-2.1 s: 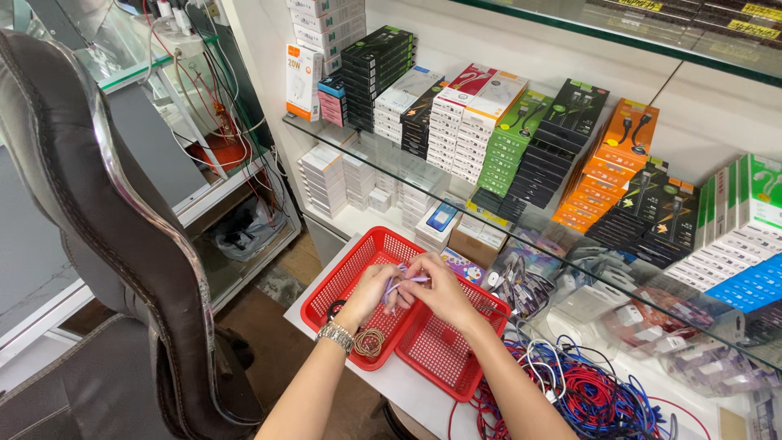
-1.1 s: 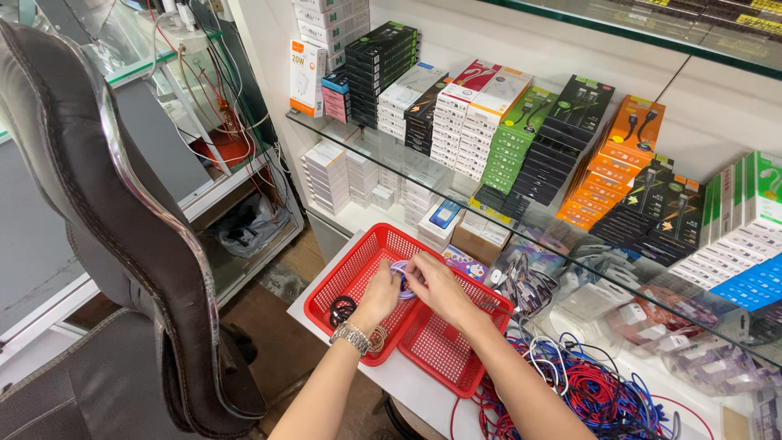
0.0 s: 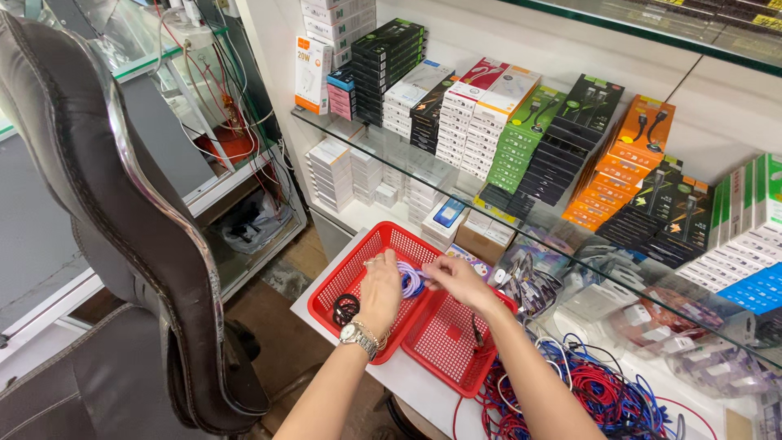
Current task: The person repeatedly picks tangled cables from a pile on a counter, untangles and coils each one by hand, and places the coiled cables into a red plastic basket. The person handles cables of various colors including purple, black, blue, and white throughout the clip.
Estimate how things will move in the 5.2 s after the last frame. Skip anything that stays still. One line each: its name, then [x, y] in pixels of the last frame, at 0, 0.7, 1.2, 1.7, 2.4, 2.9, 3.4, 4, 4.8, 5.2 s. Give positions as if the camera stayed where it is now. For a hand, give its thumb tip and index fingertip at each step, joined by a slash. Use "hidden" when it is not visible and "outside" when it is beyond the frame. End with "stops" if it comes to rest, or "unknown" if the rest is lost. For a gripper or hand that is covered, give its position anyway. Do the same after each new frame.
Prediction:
purple cable: [409, 280] [405, 277] [394, 283] [371, 288] [355, 310] [359, 303] [347, 311] stops
black cable: hidden hidden hidden hidden hidden hidden hidden hidden [738, 427] outside
left hand: [390, 270]/[390, 261] [385, 276]/[383, 255] [384, 256]/[382, 268] [354, 271]/[362, 273] [338, 298]/[337, 298] [352, 294]/[347, 291] [402, 275]/[401, 275] [517, 304]/[519, 302] [629, 422]/[641, 408] [630, 387]/[628, 390]
right hand: [429, 268]/[425, 276] [405, 281]/[410, 264] [405, 283]/[404, 269] [382, 289]/[386, 279] [357, 310]/[365, 304] [360, 298]/[367, 287] [408, 276]/[413, 267] [524, 307]/[530, 304] [714, 429]/outside outside

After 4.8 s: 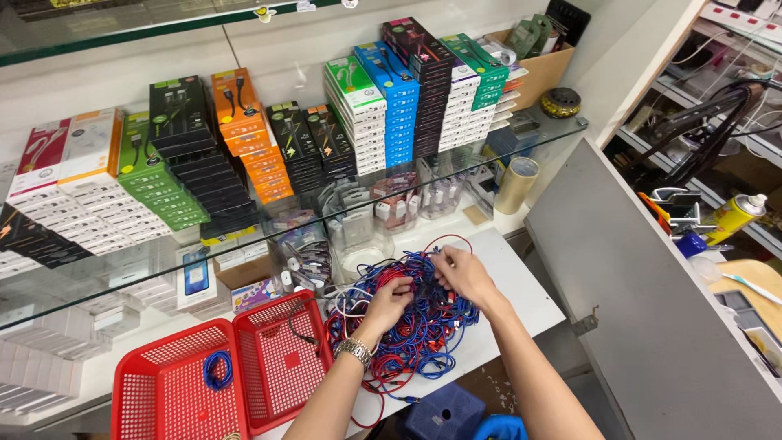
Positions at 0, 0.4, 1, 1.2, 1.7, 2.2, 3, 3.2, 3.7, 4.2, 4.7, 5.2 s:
white cable: [349, 306] [349, 306] [349, 306] [353, 309] [357, 317] [381, 242] [410, 255] [433, 270] [385, 268] [342, 256] [331, 300] [353, 288]
black cable: [425, 257] [451, 237] [408, 293] [435, 257] [444, 258] stops
left hand: [412, 295]/[411, 279] [396, 274]/[399, 276] [384, 286]/[387, 285] [381, 332]/[370, 332] [368, 284]/[369, 291] [318, 299]/[326, 310] [341, 292]/[344, 311] [336, 285]/[342, 299] [344, 269]/[349, 291] [334, 272]/[355, 278] [288, 235]/[309, 232] [326, 271]/[341, 282]
right hand: [433, 259]/[439, 271] [498, 217]/[487, 222] [423, 296]/[424, 285] [452, 256]/[449, 247] [385, 288]/[383, 271] [453, 184]/[442, 195] [511, 183]/[506, 177] [513, 206]/[505, 209] [390, 237]/[388, 247] [367, 244]/[364, 250] [347, 308]/[343, 324] [388, 245]/[383, 248]

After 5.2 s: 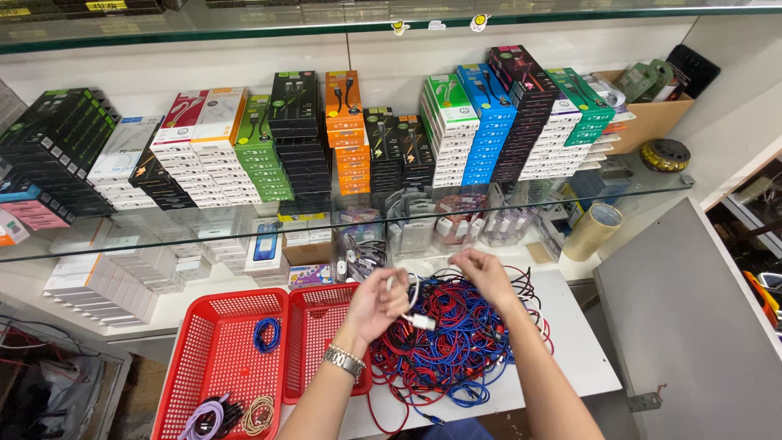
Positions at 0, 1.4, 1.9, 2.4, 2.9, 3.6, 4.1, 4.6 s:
white cable: [413, 293] [417, 306] [383, 289] [380, 279] [392, 295] [398, 286] [386, 287] [389, 294]
left hand: [391, 270]/[404, 285] [410, 302]/[414, 326] [390, 286]/[385, 295] [364, 264]/[381, 268] [381, 275]/[395, 286] [391, 291]/[396, 283] [381, 287]/[380, 282] [380, 288]/[386, 287]
right hand: [454, 261]/[448, 263] [447, 280]/[442, 282] [404, 306]/[401, 300] [402, 304]/[395, 305] [390, 298]/[395, 287] [402, 276]/[400, 266] [392, 294]/[394, 284] [411, 287]/[398, 279]

